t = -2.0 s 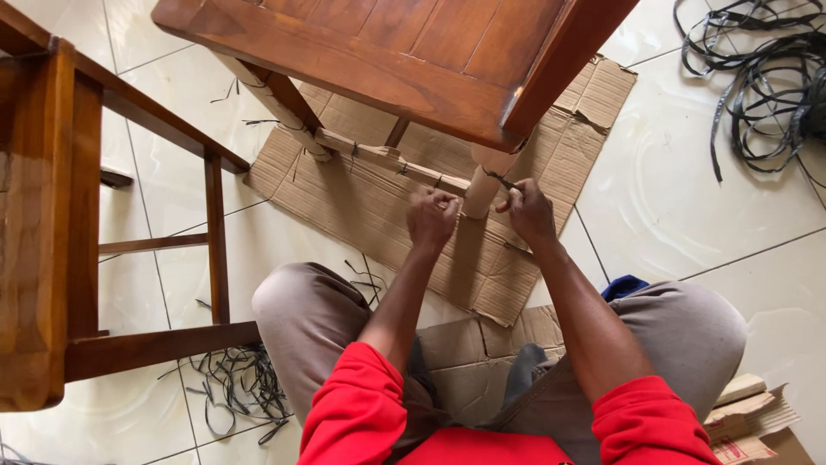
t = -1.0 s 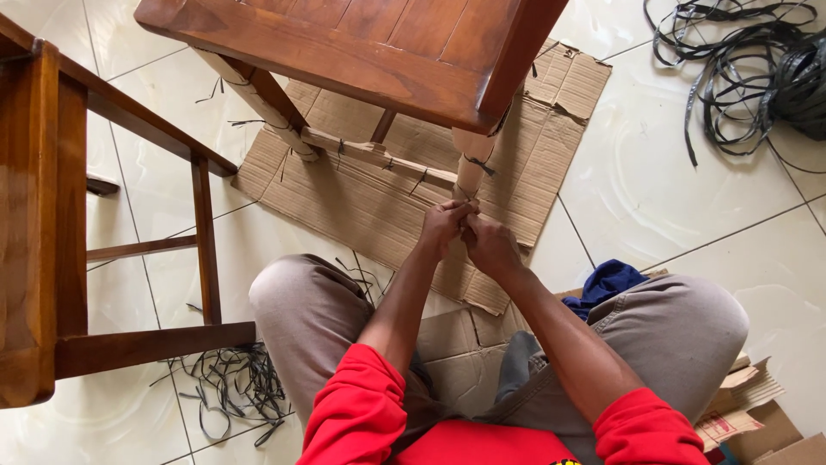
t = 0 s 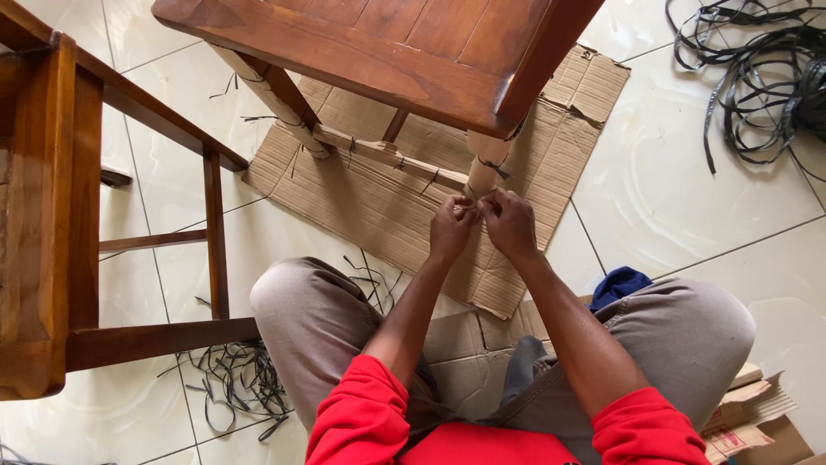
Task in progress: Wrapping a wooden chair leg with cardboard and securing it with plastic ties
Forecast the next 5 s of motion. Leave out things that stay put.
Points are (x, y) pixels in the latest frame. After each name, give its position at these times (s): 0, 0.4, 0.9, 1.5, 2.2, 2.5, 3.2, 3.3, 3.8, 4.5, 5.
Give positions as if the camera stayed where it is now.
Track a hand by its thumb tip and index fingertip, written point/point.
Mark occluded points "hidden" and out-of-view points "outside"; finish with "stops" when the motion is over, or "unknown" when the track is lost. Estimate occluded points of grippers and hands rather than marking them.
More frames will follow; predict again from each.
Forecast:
left hand: (474, 211)/(470, 201) (475, 209)/(475, 206) (469, 202)/(469, 203) (470, 197)/(467, 205) (473, 206)/(469, 211) (469, 209)/(468, 214) (470, 196)/(470, 197) (470, 198)/(471, 198) (479, 209)/(480, 202) (458, 195)/(456, 195) (466, 204)/(477, 203)
right hand: (479, 205)/(482, 202) (487, 214)/(473, 203) (491, 215)/(477, 202) (485, 215)/(473, 201) (479, 206)/(469, 194) (478, 208)/(473, 198) (481, 202)/(481, 203) (483, 203)/(484, 203) (481, 203)/(480, 204) (498, 182)/(500, 192) (496, 201)/(487, 192)

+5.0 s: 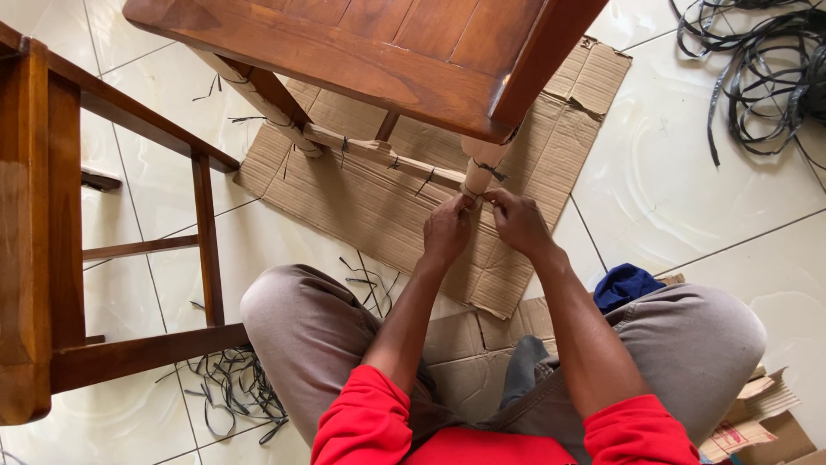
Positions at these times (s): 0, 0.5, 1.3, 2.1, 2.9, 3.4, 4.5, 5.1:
left hand: (463, 211)/(474, 210) (467, 211)/(470, 205) (470, 222)/(474, 210) (481, 225)/(482, 219) (472, 221)/(472, 211) (451, 197)/(462, 196) (473, 203)/(472, 206) (473, 209)/(471, 202)
right hand: (494, 207)/(484, 198) (497, 206)/(485, 202) (498, 210)/(490, 202) (476, 212)/(485, 205) stops

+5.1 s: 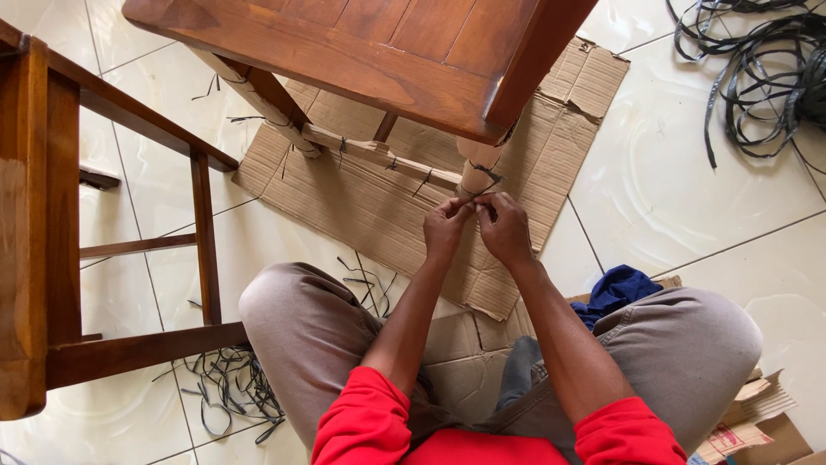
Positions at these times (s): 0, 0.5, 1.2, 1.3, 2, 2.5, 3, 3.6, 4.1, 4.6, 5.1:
black plastic tie: (364, 275) (364, 275) (364, 275) (364, 275) (364, 275) (362, 290) (367, 289) (367, 287) (366, 265) (385, 264) (426, 256)
left hand: (472, 206)/(471, 200) (462, 198)/(463, 197) (458, 195)/(459, 195) (451, 199)/(451, 198) (355, 251)/(354, 247) (372, 293)/(378, 291) (379, 297)/(378, 295) (378, 291)/(377, 280) (370, 233)/(366, 232) (410, 237)/(402, 230) (444, 245)/(437, 240)
right hand: (480, 209)/(475, 204) (494, 202)/(495, 196) (519, 191)/(525, 191) (523, 193)/(529, 194) (435, 240)/(437, 239) (401, 263)/(399, 259) (405, 263)/(403, 259) (410, 266)/(408, 261) (408, 235)/(407, 234) (404, 234)/(403, 228) (437, 233)/(440, 230)

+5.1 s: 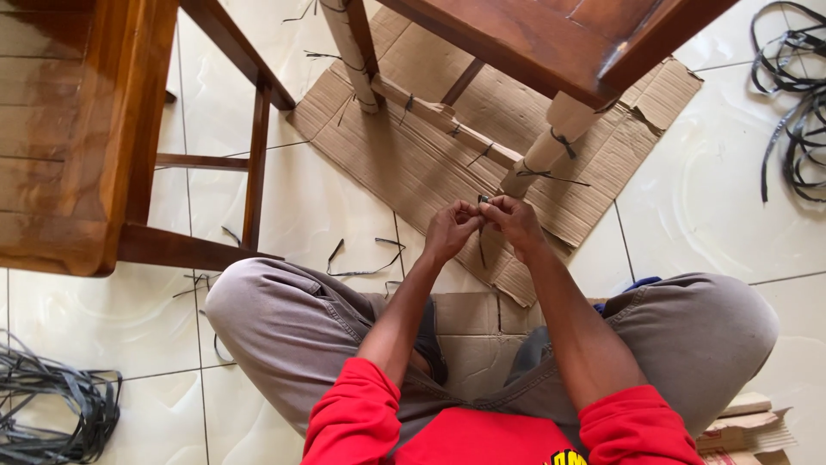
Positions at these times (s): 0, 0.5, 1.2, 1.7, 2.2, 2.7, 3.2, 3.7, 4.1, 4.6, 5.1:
black plastic tie: (481, 217) (493, 215) (499, 222) (519, 211) (570, 230) (548, 201) (540, 197) (527, 188) (527, 183) (516, 200) (517, 202)
left hand: (484, 220)/(478, 215) (482, 200)/(478, 200) (469, 195)/(467, 199) (498, 203)/(497, 203) (498, 191)/(496, 179) (507, 185)/(516, 176) (490, 199)/(485, 202) (493, 188)/(486, 187) (492, 200)/(491, 197) (502, 209)/(501, 203) (502, 214)/(499, 209)
right hand: (480, 208)/(482, 206) (497, 233)/(497, 228) (518, 251)/(518, 248) (519, 224)/(517, 226) (586, 214)/(579, 216) (535, 183)/(531, 178) (524, 174)/(517, 168) (523, 175)/(517, 169) (535, 198)/(533, 191) (503, 222)/(501, 220) (508, 224)/(505, 222)

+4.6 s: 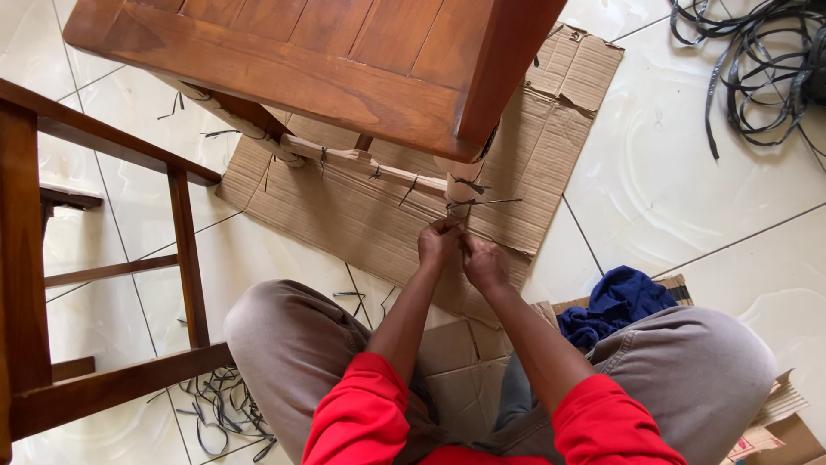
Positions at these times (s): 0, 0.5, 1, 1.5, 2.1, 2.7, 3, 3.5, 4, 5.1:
black plastic tie: (461, 231) (460, 237) (458, 229) (458, 230) (458, 224) (463, 226) (464, 224) (461, 224) (461, 215) (462, 231)
left hand: (461, 229)/(459, 223) (460, 237)/(457, 232) (457, 240)/(457, 234) (461, 246)/(461, 237) (454, 223)/(453, 225) (459, 223)/(458, 224) (458, 229)/(461, 221) (458, 228)/(456, 226) (444, 217)/(441, 219) (468, 235)/(467, 232)
right hand: (463, 246)/(461, 244) (464, 252)/(461, 249) (456, 225)/(459, 221) (462, 223)/(459, 222) (465, 233)/(461, 228) (471, 227)/(467, 225) (470, 227)/(465, 222) (473, 232)/(468, 223) (485, 213)/(486, 215) (465, 244)/(460, 241)

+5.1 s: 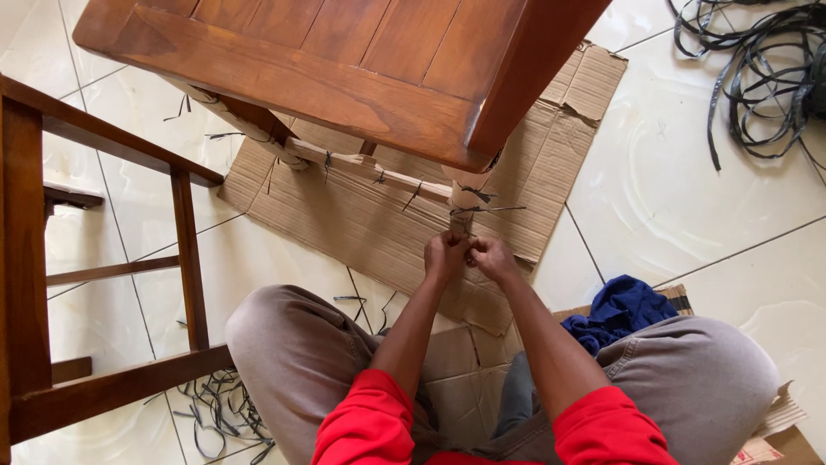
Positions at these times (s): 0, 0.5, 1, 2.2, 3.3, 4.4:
left hand: (469, 243)/(469, 241) (471, 245)/(471, 243) (463, 235)/(461, 236) (462, 225)/(462, 228) (463, 230)/(459, 227) (470, 226)/(468, 227)
right hand: (466, 253)/(461, 249) (476, 233)/(470, 225) (470, 234)/(467, 230) (472, 224)/(469, 218) (467, 230)/(463, 228) (476, 233)/(476, 232)

